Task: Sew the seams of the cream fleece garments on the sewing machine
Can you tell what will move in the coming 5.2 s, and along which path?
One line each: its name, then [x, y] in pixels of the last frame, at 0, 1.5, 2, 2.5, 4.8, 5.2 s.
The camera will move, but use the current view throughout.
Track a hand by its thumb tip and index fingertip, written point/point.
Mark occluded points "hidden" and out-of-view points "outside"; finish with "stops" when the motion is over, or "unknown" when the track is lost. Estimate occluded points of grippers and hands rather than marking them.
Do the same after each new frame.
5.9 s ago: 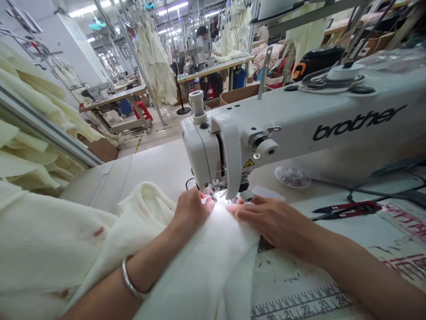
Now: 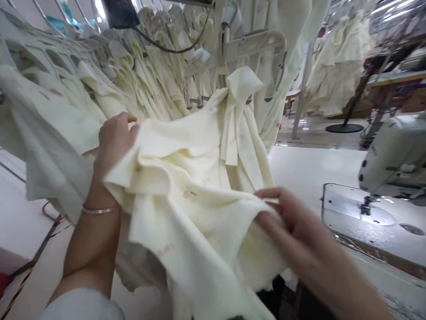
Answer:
cream fleece garment with pink print: [203, 196] hidden hidden [252, 188] [258, 172] [280, 173]

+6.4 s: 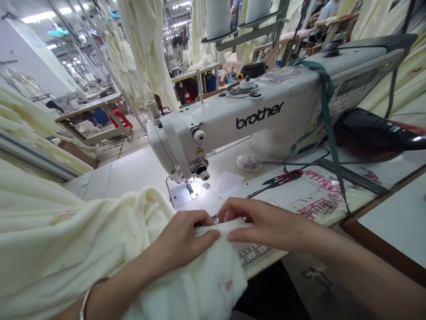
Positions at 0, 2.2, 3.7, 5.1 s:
cream fleece garment with pink print: [113, 244] [98, 249] [101, 238] [100, 255]
left hand: [218, 232]/[216, 237] [183, 188]/[182, 193] [178, 185]/[177, 187] unknown
right hand: [231, 234]/[226, 227] [199, 186]/[197, 185] [200, 216]/[186, 207] unknown

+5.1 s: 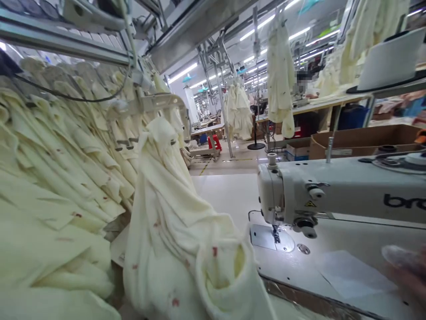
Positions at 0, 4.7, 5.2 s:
cream fleece garment with pink print: hidden outside [154, 312]

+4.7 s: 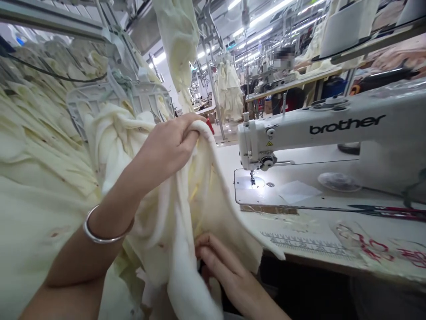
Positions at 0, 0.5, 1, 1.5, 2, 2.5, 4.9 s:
cream fleece garment with pink print: [180, 204] [169, 203] [173, 181] [198, 174] [196, 178] [202, 175] [198, 174]
right hand: [201, 255]/[193, 261] [240, 245]/[232, 247] [275, 213]/[278, 224] [284, 225]/[278, 227] [276, 210]/[275, 209] [273, 199]/[274, 200] [270, 178]/[265, 178]

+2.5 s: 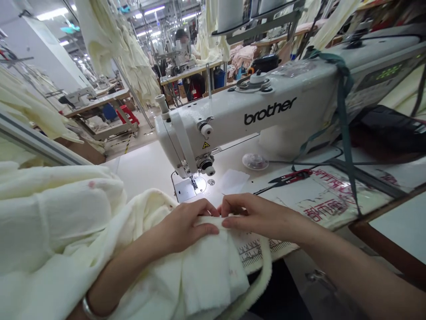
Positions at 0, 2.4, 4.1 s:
cream fleece garment with pink print: [113, 236] [114, 221] [114, 219]
left hand: [216, 228]/[215, 218] [188, 185]/[188, 186] [177, 177]/[175, 177]
right hand: [226, 222]/[228, 223] [210, 181]/[206, 184] [224, 194]/[216, 196]

